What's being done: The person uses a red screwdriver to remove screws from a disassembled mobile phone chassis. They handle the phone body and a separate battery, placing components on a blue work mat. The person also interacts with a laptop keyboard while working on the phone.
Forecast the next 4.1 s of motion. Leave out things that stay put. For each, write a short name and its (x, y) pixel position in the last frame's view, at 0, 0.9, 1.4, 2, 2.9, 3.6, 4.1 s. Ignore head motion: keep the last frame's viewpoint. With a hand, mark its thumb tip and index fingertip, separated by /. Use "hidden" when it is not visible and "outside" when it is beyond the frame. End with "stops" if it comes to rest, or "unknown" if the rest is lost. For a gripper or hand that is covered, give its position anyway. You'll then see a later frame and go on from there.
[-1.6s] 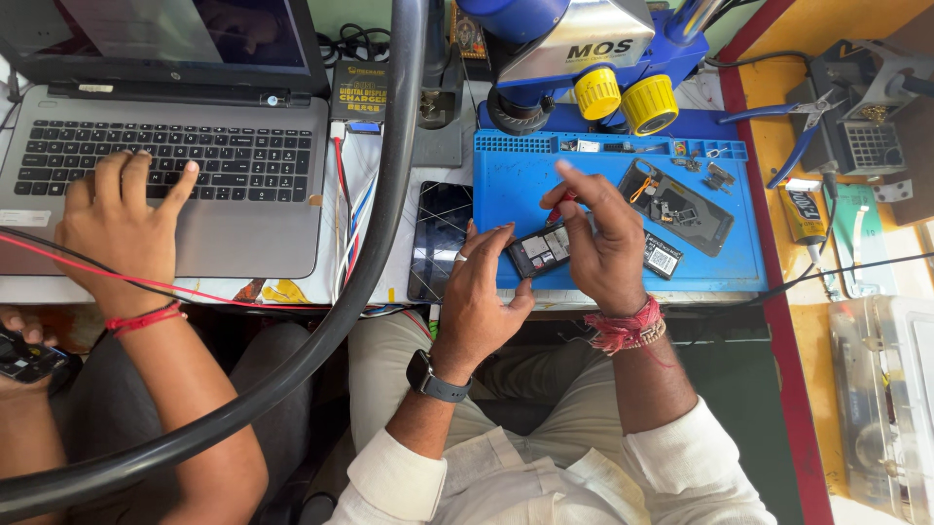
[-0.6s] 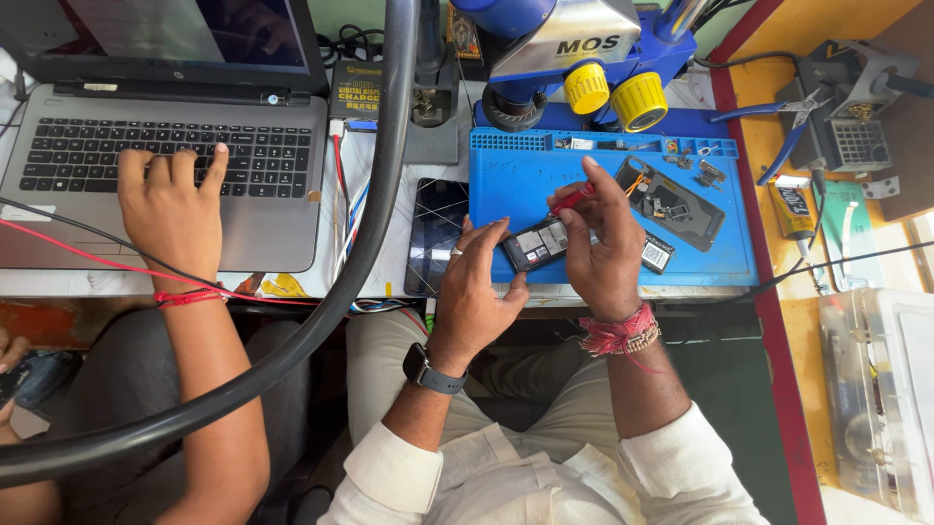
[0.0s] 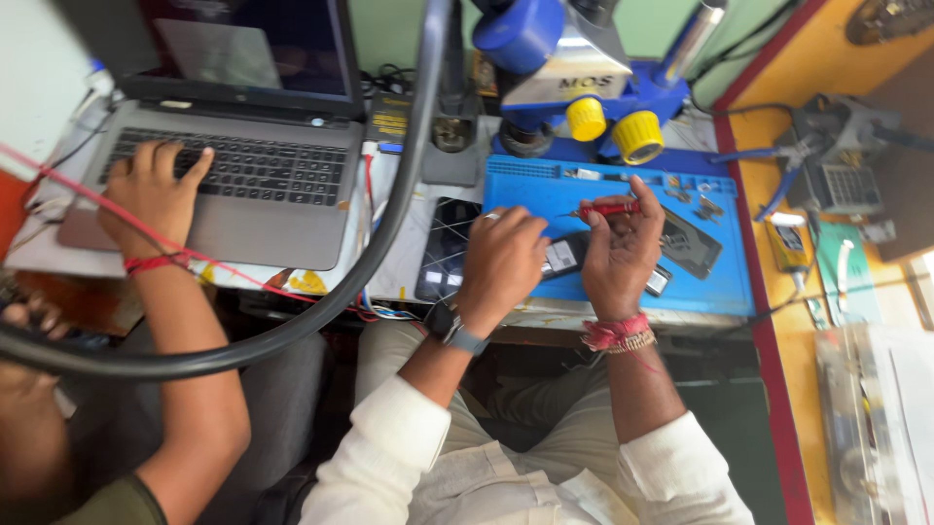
red screwdriver: (607, 209) (618, 209) (629, 200) (626, 210) (617, 205) (613, 205) (610, 218)
left hand: (545, 241)/(543, 232) (537, 258)/(528, 248) (536, 275)/(530, 282) (537, 280)/(522, 287) (538, 274)/(520, 280) (529, 277)/(517, 278) (529, 282)/(520, 265)
right hand: (595, 215)/(634, 178) (608, 211)/(649, 180) (623, 209)/(655, 170) (618, 215)/(654, 185) (609, 205)/(645, 178) (604, 206)/(639, 176) (600, 217)/(636, 192)

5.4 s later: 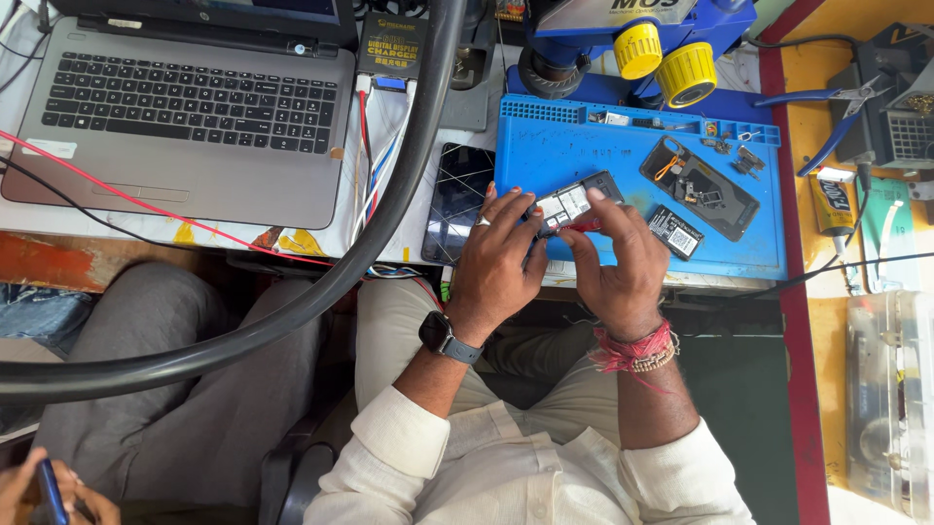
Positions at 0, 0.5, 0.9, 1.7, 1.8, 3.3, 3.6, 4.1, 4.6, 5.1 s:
red screwdriver: (585, 223) (580, 219) (573, 206) (572, 199) (574, 194) (648, 209) (646, 207) (686, 240) (633, 349) (615, 337)
left hand: (543, 245)/(540, 214) (542, 247)/(541, 213) (543, 240)/(540, 211) (538, 234)/(532, 209) (538, 232)/(533, 208) (543, 237)/(539, 227) (543, 235)/(536, 230) (545, 168)/(545, 167) (557, 186)/(554, 177) (555, 243)/(564, 185)
right hand: (567, 227)/(595, 188) (566, 220)/(577, 183) (569, 215)/(583, 165) (558, 205)/(581, 162) (562, 201)/(584, 158) (632, 212)/(698, 177) (627, 211)/(691, 175) (667, 242)/(745, 216) (614, 351)/(666, 334) (599, 341)/(638, 317)

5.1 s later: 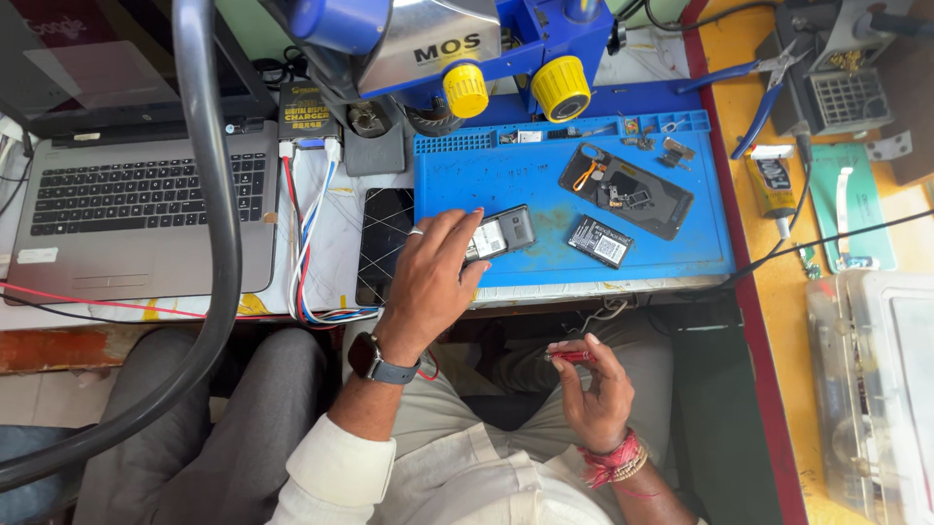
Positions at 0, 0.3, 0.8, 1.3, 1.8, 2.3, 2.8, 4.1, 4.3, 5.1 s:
black feature phone body: (490, 236) (482, 243) (486, 245) (487, 256) stops
red screwdriver: (571, 354) (571, 353) (600, 281) (590, 279) (559, 259) (540, 257) (529, 246) stops
left hand: (487, 269)/(480, 212) (480, 276)/(475, 224) (482, 279)/(467, 212) (472, 290)/(470, 222) (474, 292)/(474, 238) (475, 288)/(473, 235) (482, 282)/(472, 234) (504, 279)/(486, 231) stops
right hand: (559, 359)/(587, 332) (561, 354)/(588, 331) (582, 281)/(642, 275) (576, 273)/(625, 262) (551, 259)/(583, 230) (524, 258)/(545, 232) (526, 250)/(523, 215) (527, 251)/(531, 213) (533, 248)/(537, 207) (545, 241)/(542, 205)

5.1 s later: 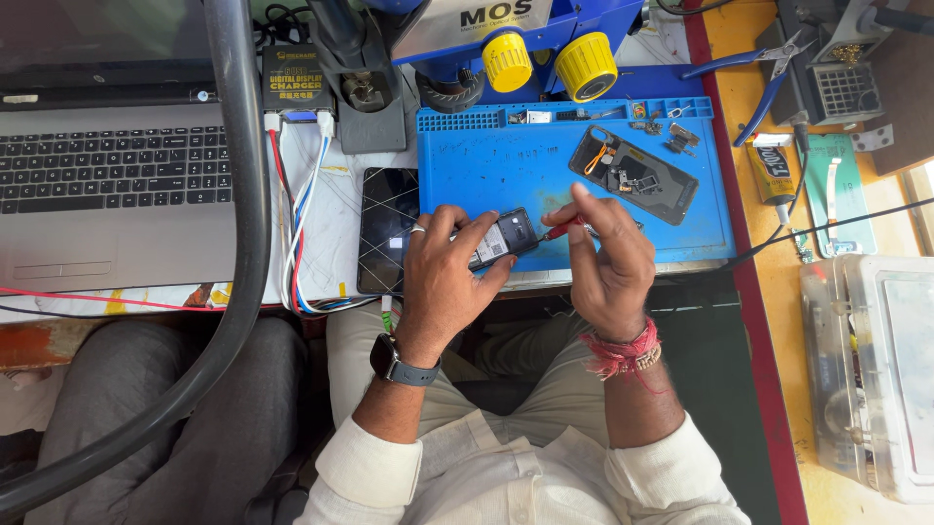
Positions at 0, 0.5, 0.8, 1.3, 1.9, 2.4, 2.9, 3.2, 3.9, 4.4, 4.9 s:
red screwdriver: (559, 229) (558, 230) (581, 212) (560, 193) (541, 193) (540, 185) (547, 183) stops
right hand: (566, 225)/(570, 187) (540, 240)/(571, 185) (574, 217)/(615, 168) (552, 199)/(586, 152) (539, 181)/(540, 145) (535, 189)/(532, 148) (528, 192)/(537, 152) (531, 191)/(546, 144) (538, 188)/(551, 135) (528, 196)/(546, 140) (536, 200)/(563, 137)

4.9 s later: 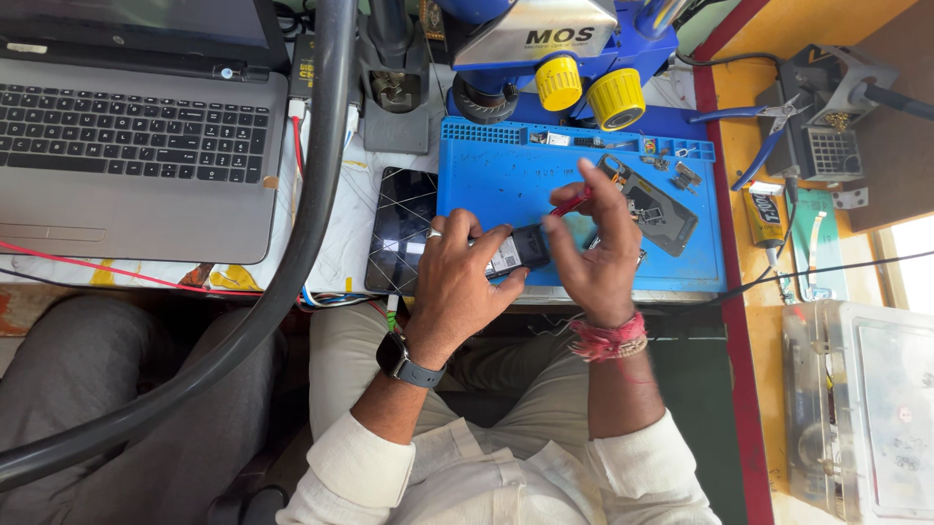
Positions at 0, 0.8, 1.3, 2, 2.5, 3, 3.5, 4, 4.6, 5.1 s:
red screwdriver: (569, 204) (560, 175) (559, 142) (609, 253) (569, 277) (556, 287) (557, 280) (562, 287) (553, 284) (551, 276)
right hand: (550, 220)/(586, 163) (544, 181)/(559, 154) (543, 149)/(549, 141) (590, 255)/(653, 219) (561, 275)/(559, 235) (562, 271)/(546, 243) (562, 264)/(553, 243) (559, 267)/(562, 252) (564, 271)/(559, 260) (557, 265)/(560, 254)

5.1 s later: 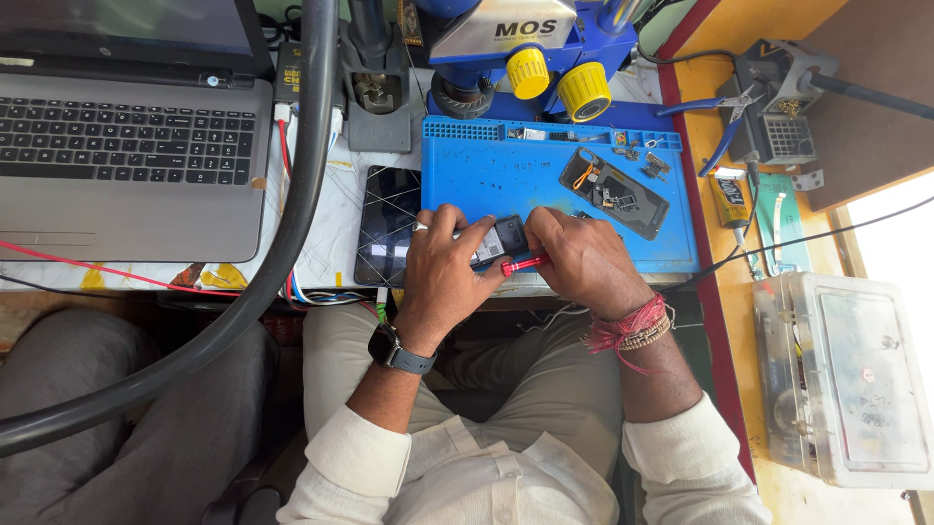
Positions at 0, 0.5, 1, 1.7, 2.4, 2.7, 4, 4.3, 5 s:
black feature phone body: (486, 242) (488, 242) (489, 243) (488, 242) (486, 243) (475, 207) (411, 262) (420, 267) (465, 239)
red screwdriver: (534, 262) (536, 266) (548, 264) (535, 271) (547, 245) (582, 227) (503, 226) (542, 176) (538, 179)
left hand: (508, 265)/(491, 220) (509, 267)/(492, 222) (509, 265)/(493, 222) (508, 264)/(493, 220) (503, 263)/(492, 219) (470, 212)/(469, 189) (376, 263)/(402, 251) (386, 266)/(409, 254) (455, 240)/(434, 188)
right hand: (539, 252)/(541, 240) (536, 259)/(541, 242) (545, 251)/(550, 237) (542, 258)/(542, 250) (545, 241)/(551, 226) (563, 210)/(584, 207) (512, 221)/(488, 194) (545, 186)/(548, 168) (492, 304)/(495, 264)

